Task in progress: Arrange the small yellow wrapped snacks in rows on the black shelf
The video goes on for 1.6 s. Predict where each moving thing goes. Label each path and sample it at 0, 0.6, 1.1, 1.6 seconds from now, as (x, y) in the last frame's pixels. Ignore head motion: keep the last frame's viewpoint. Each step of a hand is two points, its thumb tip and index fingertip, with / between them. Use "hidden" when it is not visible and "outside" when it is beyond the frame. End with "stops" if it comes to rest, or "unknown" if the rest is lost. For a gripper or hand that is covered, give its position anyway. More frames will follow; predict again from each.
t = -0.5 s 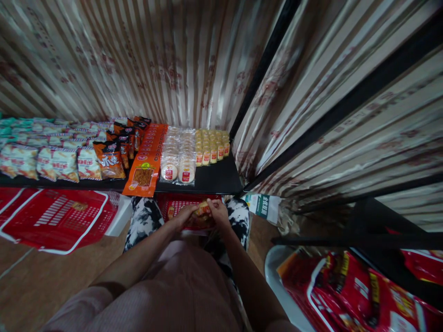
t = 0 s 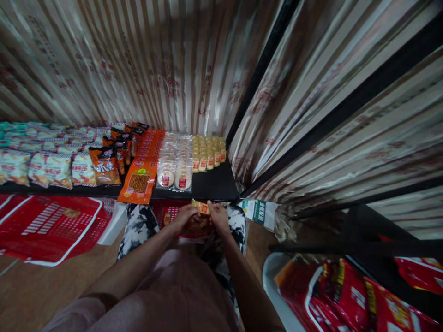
small yellow wrapped snack: (201, 207) (205, 198) (212, 191) (203, 177)
left hand: (200, 209)/(201, 212) (204, 199)/(201, 205) (211, 192)/(208, 197) (203, 192)/(202, 184)
right hand: (208, 201)/(210, 210) (210, 202)/(208, 201) (211, 198)/(213, 193) (203, 183)/(205, 181)

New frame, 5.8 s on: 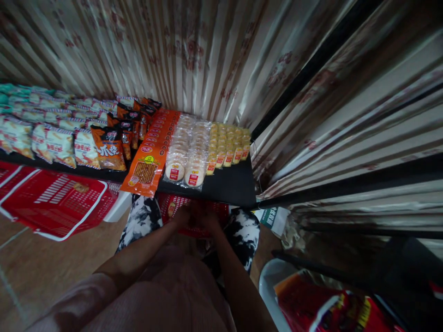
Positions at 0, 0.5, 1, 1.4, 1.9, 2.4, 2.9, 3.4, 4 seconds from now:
small yellow wrapped snack: hidden (202, 212) (217, 209) (225, 198) (228, 182) (224, 167) (224, 165) stops
right hand: (197, 212)/(197, 211) (210, 215)/(208, 208) (225, 205)/(226, 198) (221, 203)/(225, 199) (225, 185)/(231, 178) (222, 171)/(227, 165) (221, 172)/(229, 164) (221, 171)/(225, 163) (220, 170)/(224, 164)

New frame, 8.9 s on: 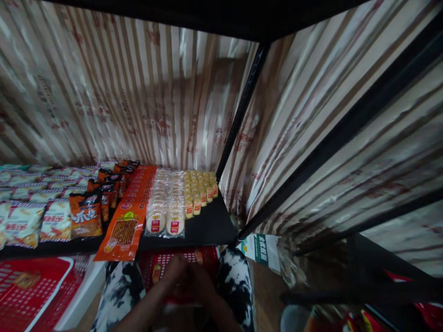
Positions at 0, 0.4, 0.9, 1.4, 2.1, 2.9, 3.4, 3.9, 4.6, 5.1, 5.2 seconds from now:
small yellow wrapped snack: hidden (193, 255) (205, 239) (208, 232) (210, 230) (210, 229) (207, 228) (208, 207) (205, 203) stops
left hand: (184, 262)/(186, 265) (197, 259)/(198, 250) (203, 235)/(203, 229) (205, 238)/(204, 229) (206, 242)/(210, 232) (205, 230)/(201, 223) (204, 232)/(204, 217) (203, 223)/(201, 212) (201, 224)/(200, 213) stops

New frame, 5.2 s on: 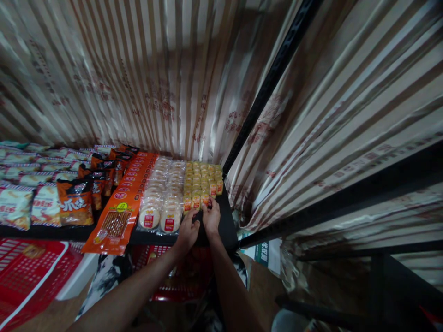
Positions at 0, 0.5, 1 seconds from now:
left hand: (196, 223)/(198, 212) (198, 222)/(200, 211) (197, 229)/(202, 221)

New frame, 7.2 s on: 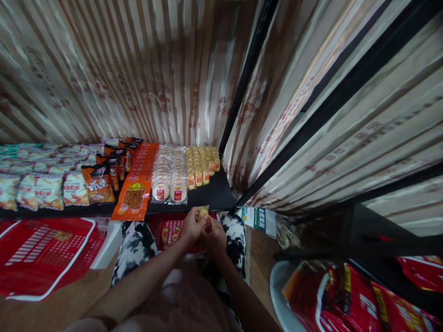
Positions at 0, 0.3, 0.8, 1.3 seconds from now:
small yellow wrapped snack: (204, 215) (207, 206) (218, 187) (217, 175)
left hand: (205, 217)/(203, 213) (209, 209)/(206, 202) (211, 197)/(214, 191) (208, 195)/(212, 187)
right hand: (204, 225)/(206, 217) (208, 216)/(210, 208) (216, 192)/(221, 187) (216, 180)/(220, 175)

